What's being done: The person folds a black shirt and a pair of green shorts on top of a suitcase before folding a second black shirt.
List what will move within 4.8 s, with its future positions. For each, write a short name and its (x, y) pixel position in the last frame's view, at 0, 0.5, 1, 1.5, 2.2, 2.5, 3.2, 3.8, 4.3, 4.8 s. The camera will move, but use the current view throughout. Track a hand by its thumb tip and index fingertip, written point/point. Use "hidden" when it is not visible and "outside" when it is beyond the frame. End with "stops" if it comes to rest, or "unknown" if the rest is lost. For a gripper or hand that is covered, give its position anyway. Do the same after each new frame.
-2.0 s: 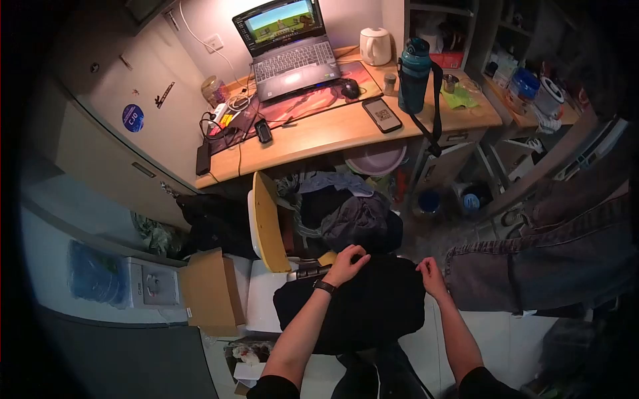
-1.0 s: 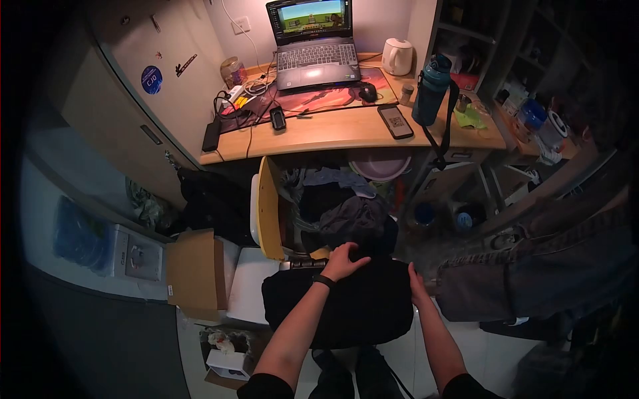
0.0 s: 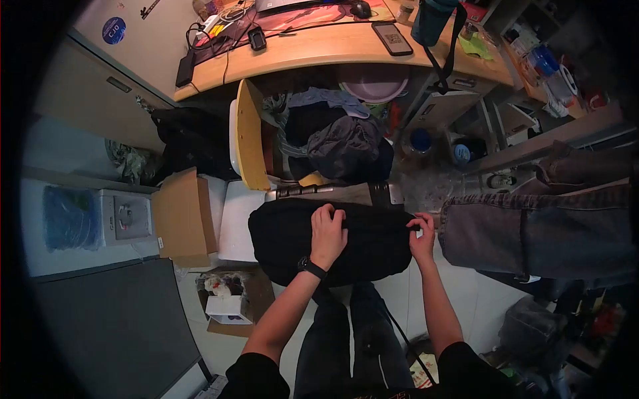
black shirt: (334, 244) (325, 245) (327, 241) (328, 240) (330, 237) (323, 238) (305, 249) (352, 239) (372, 240) (377, 236)
left hand: (341, 229)/(343, 217) (354, 227)/(353, 216) (351, 229)/(353, 210) (351, 224)/(355, 201) (274, 237)/(255, 227) (255, 246)/(264, 247) (241, 274)/(241, 254) (364, 299)/(357, 257) (336, 233)/(337, 210) (352, 208)/(341, 204)
right hand: (412, 230)/(410, 226) (420, 223)/(417, 217) (409, 214)/(410, 202) (409, 204)/(412, 197) (410, 209)/(421, 202) (407, 196)/(409, 196) (325, 240)/(333, 215) (363, 264)/(352, 239) (399, 255)/(402, 237) (414, 229)/(418, 222)

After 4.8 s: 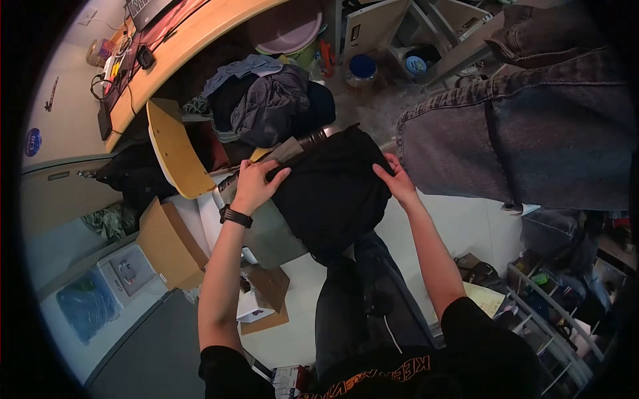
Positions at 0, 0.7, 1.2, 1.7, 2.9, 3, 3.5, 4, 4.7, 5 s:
black shirt: (332, 192) (339, 192) (341, 191) (332, 200) (258, 216) (255, 219) (253, 231) (258, 227) (226, 237) (249, 236)
left hand: (289, 174)/(277, 174) (346, 152)/(327, 133) (365, 141)/(362, 125) (325, 174)/(321, 135) (299, 264)/(285, 257) (297, 264)/(283, 258) (279, 287)/(272, 284) (267, 265)/(246, 263) (223, 260)/(229, 250) (215, 277)/(222, 272)
right hand: (373, 168)/(376, 157) (379, 151)/(377, 142) (377, 192)/(379, 184) (385, 205)/(384, 188) (288, 183)/(298, 166) (281, 187)/(292, 173) (283, 211)/(291, 192) (280, 213)/(296, 185) (243, 271)/(238, 255) (239, 185)/(221, 178)

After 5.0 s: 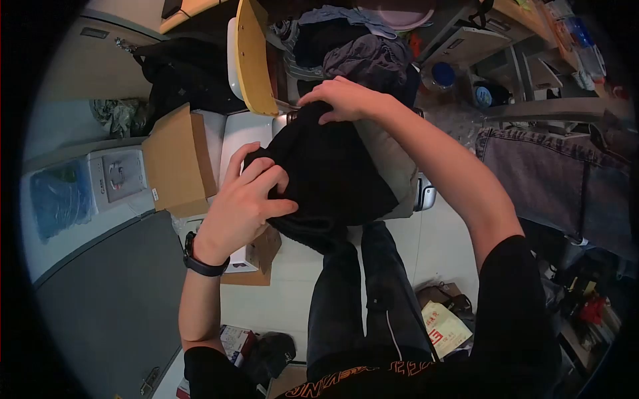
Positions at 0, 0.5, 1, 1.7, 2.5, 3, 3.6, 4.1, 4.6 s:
black shirt: (324, 180) (323, 185) (321, 184) (332, 185) (315, 190) (348, 175) (348, 164) stops
left hand: (269, 212)/(287, 210) (250, 211)/(265, 212) (241, 220)/(261, 221) (339, 168)/(367, 145) (326, 171)/(319, 137) (393, 132)/(399, 103) (364, 172)/(356, 139) (336, 128)/(311, 102) (333, 173)/(309, 163)
right hand: (323, 122)/(303, 106) (324, 146)/(315, 142) (307, 160)/(291, 150) (371, 173)/(362, 173) (361, 213)/(370, 197) (399, 200)/(400, 192) (359, 156)/(363, 124) (350, 160)/(350, 127) (380, 175)/(396, 143)

